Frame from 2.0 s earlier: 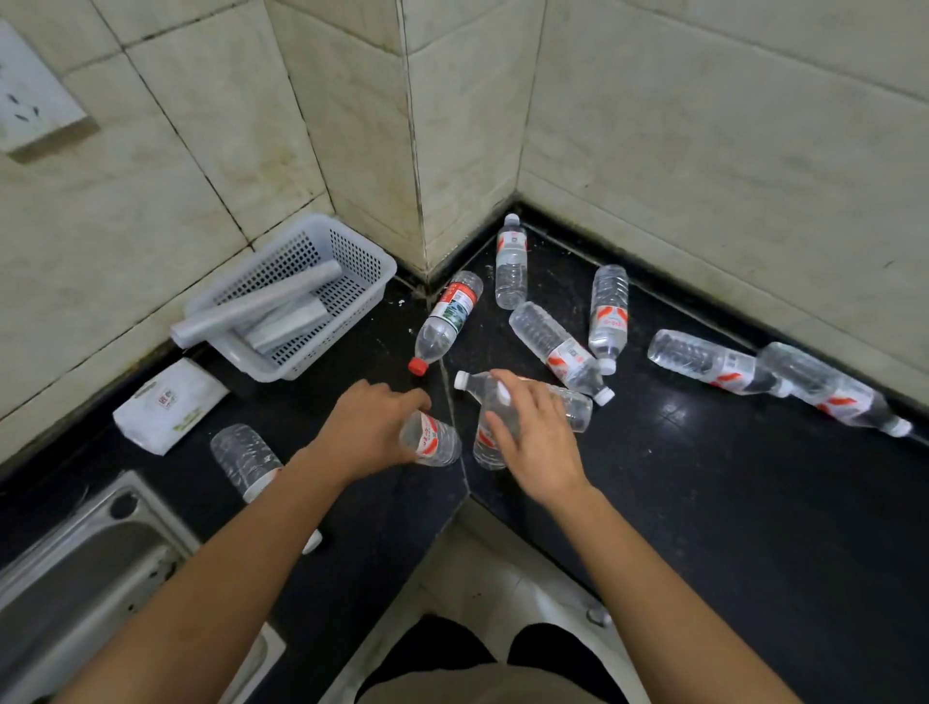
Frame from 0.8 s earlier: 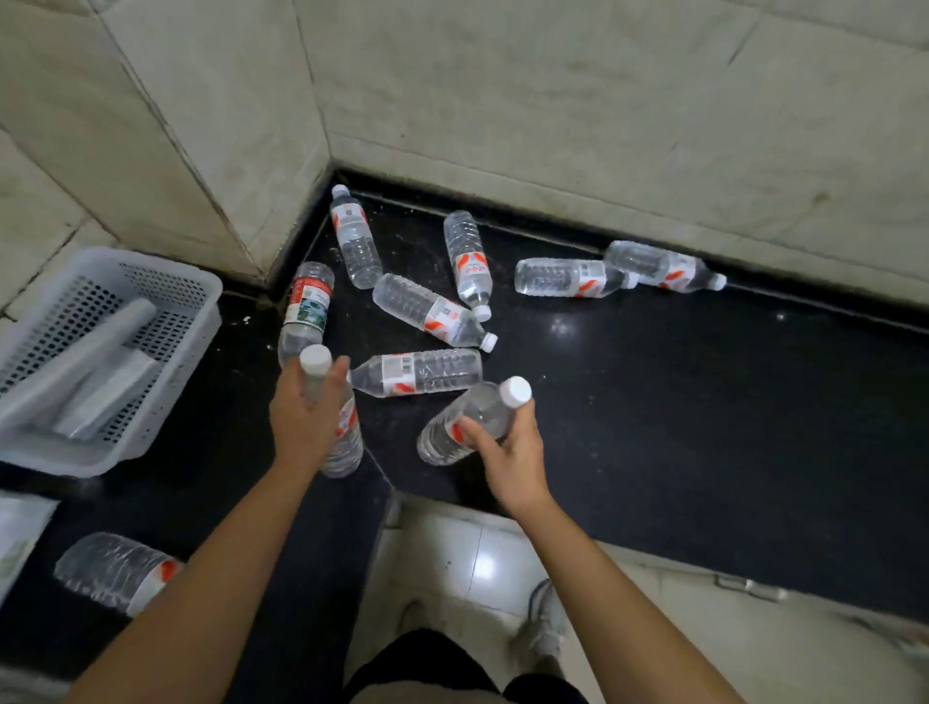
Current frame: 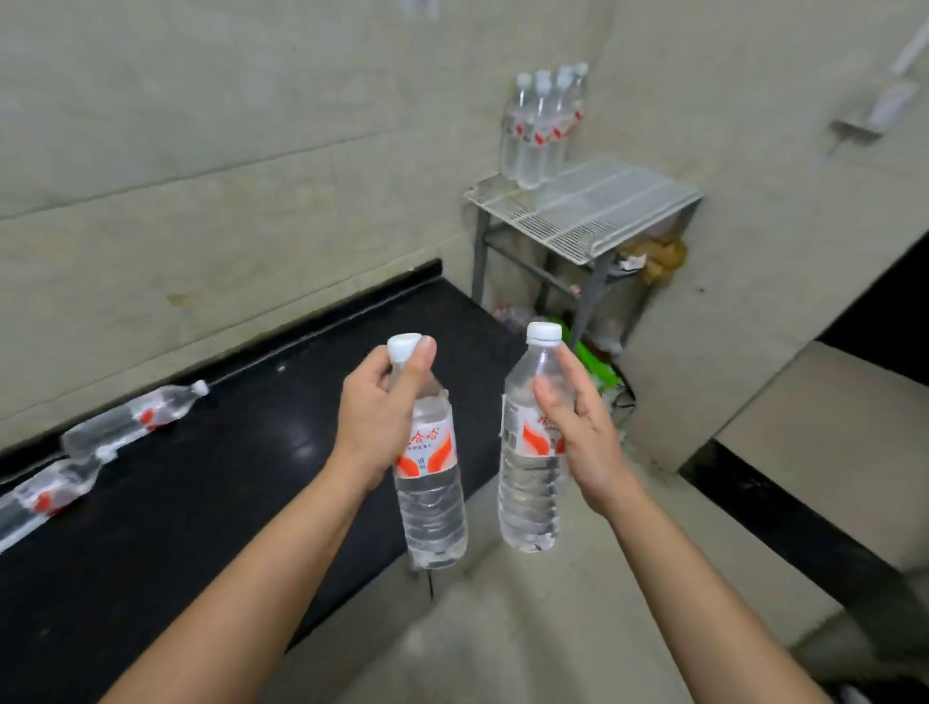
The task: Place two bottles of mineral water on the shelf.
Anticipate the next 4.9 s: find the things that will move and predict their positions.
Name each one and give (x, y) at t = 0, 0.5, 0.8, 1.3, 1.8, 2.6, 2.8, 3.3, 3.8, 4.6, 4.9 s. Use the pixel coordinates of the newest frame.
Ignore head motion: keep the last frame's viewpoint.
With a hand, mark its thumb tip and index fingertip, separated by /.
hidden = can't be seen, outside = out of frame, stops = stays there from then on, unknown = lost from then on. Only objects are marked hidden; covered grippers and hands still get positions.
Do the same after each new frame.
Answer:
white-capped water bottle: (425, 457) (646, 267) (660, 179) (691, 120) (668, 97) (606, 89) (605, 90) (608, 91) (621, 82) hidden hidden
white-capped water bottle: (534, 440) (715, 289) (709, 214) (715, 135) (674, 115) (606, 104) (605, 104) (607, 106) (644, 68) hidden hidden
left hand: (432, 341)/(425, 375) (651, 194)/(651, 224) (663, 121)/(653, 154) (659, 90)/(651, 99) (647, 77)/(639, 92) (596, 79)/(581, 79) (596, 80)/(577, 78) (598, 81)/(573, 74) (597, 75)/(566, 53) (624, 233)/(599, 225) (604, 367)/(563, 394)
right hand: (532, 376)/(546, 336) (727, 234)/(737, 213) (724, 167)/(731, 155) (714, 109)/(716, 93) (669, 89)/(665, 94) (599, 86)/(591, 82) (599, 85)/(591, 82) (600, 85)/(594, 83) (618, 76)/(610, 54) (572, 223)/(536, 198) (529, 314)/(481, 270)

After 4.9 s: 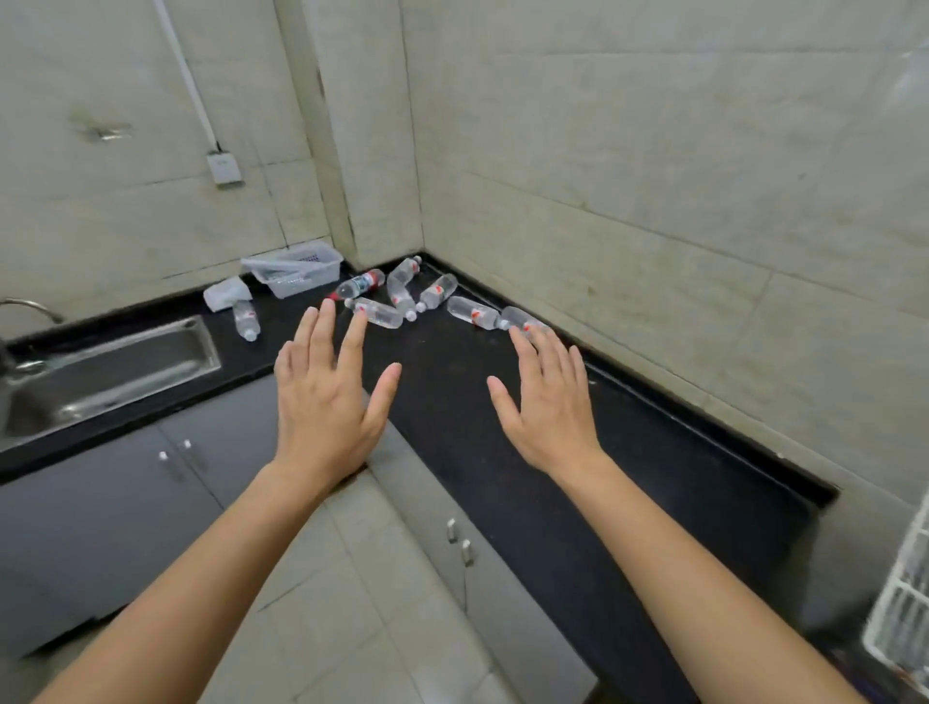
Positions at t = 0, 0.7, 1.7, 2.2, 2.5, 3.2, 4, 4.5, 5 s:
white-capped water bottle: (245, 319) (245, 319) (244, 305) (299, 298) (319, 283) (319, 270) (385, 261) (384, 382) (661, 637)
white-capped water bottle: (376, 312) (376, 312) (364, 305) (363, 306) (369, 313) (376, 308) (417, 317) (449, 490) outside
left hand: (389, 366)/(352, 318) (276, 300)/(258, 279) (269, 330)/(253, 313) (304, 323)/(312, 311) (319, 300)/(315, 291) (328, 272)/(325, 269) (413, 251)/(425, 264) (431, 374)/(453, 395) (819, 682)/(816, 693)
right hand: (495, 378)/(519, 328) (347, 307)/(358, 282) (368, 314)/(364, 295) (367, 314)/(369, 294) (368, 318)/(381, 311) (363, 315)/(380, 298) (394, 311)/(424, 303) (416, 463)/(467, 465) outside

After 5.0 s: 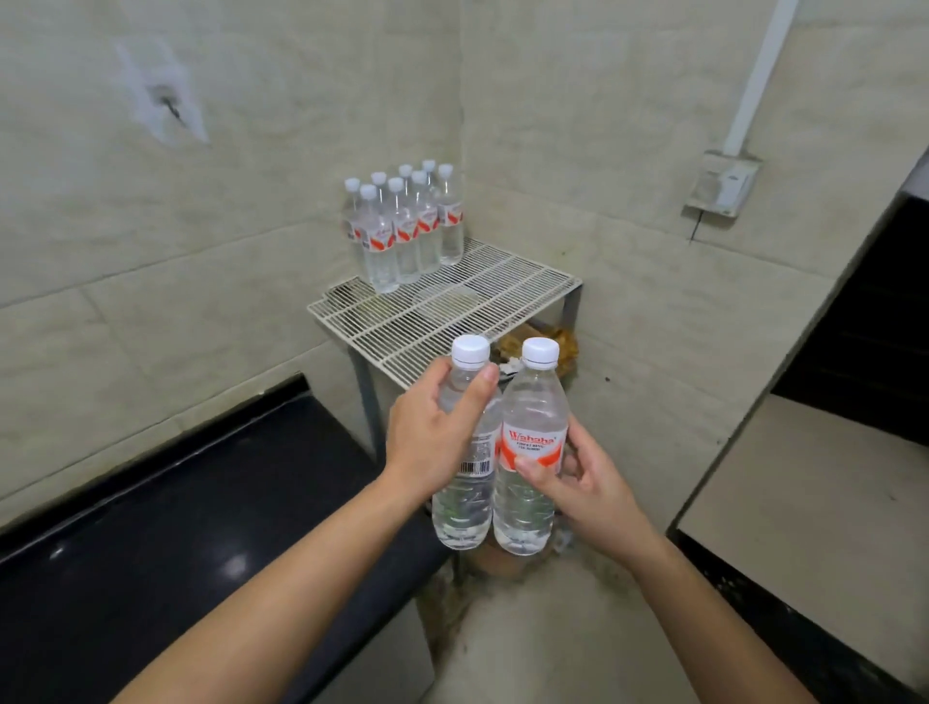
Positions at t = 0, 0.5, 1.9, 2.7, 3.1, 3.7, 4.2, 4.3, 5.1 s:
white-capped water bottle: (466, 447) (537, 255) (396, 235) (391, 255) (389, 251) (388, 252) (396, 253) stops
white-capped water bottle: (530, 447) (586, 246) (425, 222) (423, 237) stops
left hand: (490, 365)/(479, 383) (547, 200)/(533, 209) (409, 235)/(370, 235) (413, 288)/(384, 276) (412, 280)/(382, 277) (401, 285)/(378, 267) (406, 283)/(387, 268) (407, 284)/(388, 273) (412, 284)/(388, 259)
right hand: (514, 453)/(526, 396) (565, 272)/(562, 242) (421, 243)/(416, 237) (425, 281)/(424, 258) (428, 284)/(422, 254) (422, 284)/(425, 251) (436, 273)/(428, 263) (436, 274)/(427, 261) (435, 291)/(423, 269)

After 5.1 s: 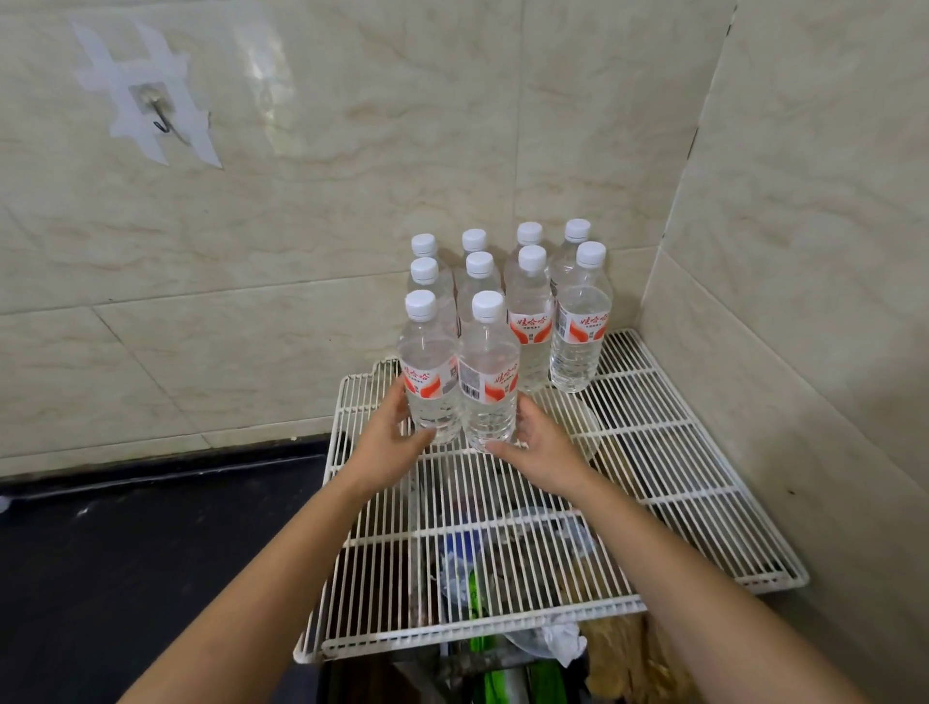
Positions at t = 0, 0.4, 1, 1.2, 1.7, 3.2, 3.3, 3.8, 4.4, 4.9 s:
white-capped water bottle: (430, 372) (426, 366) (442, 364) (433, 346) stops
white-capped water bottle: (489, 373) (478, 360) (495, 359) (488, 346) stops
left hand: (440, 431)/(426, 374) (441, 413)/(421, 384) (450, 415)/(431, 378) (442, 414)/(416, 378) (244, 588)/(183, 557) outside outside outside outside outside
right hand: (478, 453)/(490, 398) (458, 420)/(490, 387) (486, 417)/(504, 377) (491, 414)/(515, 370) (321, 516)/(325, 443) outside outside outside outside outside

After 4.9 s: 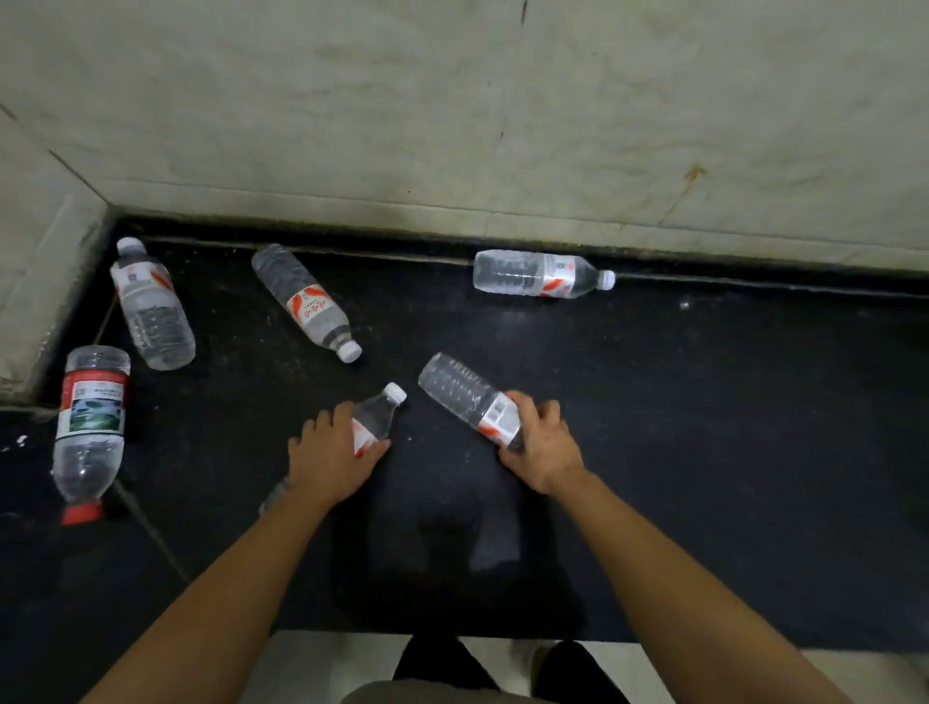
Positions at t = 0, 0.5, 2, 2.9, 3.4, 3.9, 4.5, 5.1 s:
white-capped water bottle: (348, 438) (462, 426) (807, 554) outside outside outside outside outside
white-capped water bottle: (476, 402) (566, 400) (803, 559) outside outside outside outside outside
left hand: (387, 441)/(347, 409) (475, 446)/(450, 394) (914, 546)/(861, 501) unknown
right hand: (498, 454)/(510, 393) (579, 413)/(593, 343) (811, 603)/(880, 538) outside outside outside outside outside

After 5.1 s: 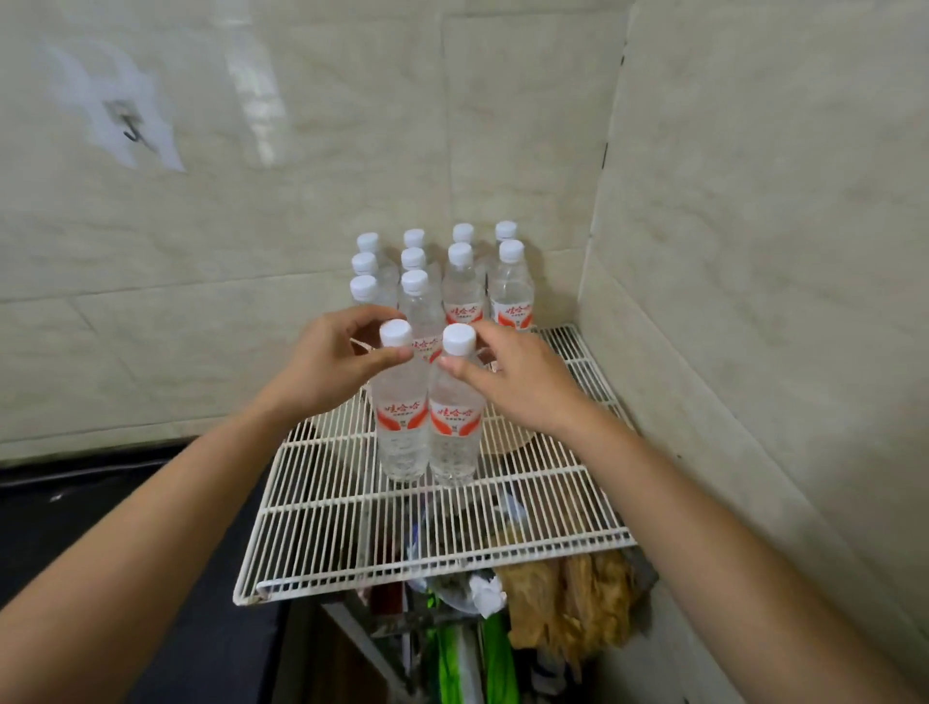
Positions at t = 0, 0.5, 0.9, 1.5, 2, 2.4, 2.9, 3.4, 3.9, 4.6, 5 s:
white-capped water bottle: (399, 405) (493, 352) (471, 336) (471, 336) (468, 335) (468, 335) hidden hidden hidden hidden hidden
white-capped water bottle: (456, 408) (556, 356) (515, 337) (515, 335) (514, 333) (514, 333) hidden hidden hidden hidden hidden
left hand: (412, 354)/(408, 325) (497, 304)/(494, 279) (474, 291)/(467, 270) (478, 291)/(466, 264) (429, 295)/(401, 252) (270, 495)/(231, 458) outside outside outside outside outside
right hand: (436, 360)/(452, 343) (544, 307)/(554, 291) (509, 292)/(515, 283) (502, 291)/(512, 273) (506, 315)/(550, 263) (353, 415)/(376, 345) outside outside outside outside outside

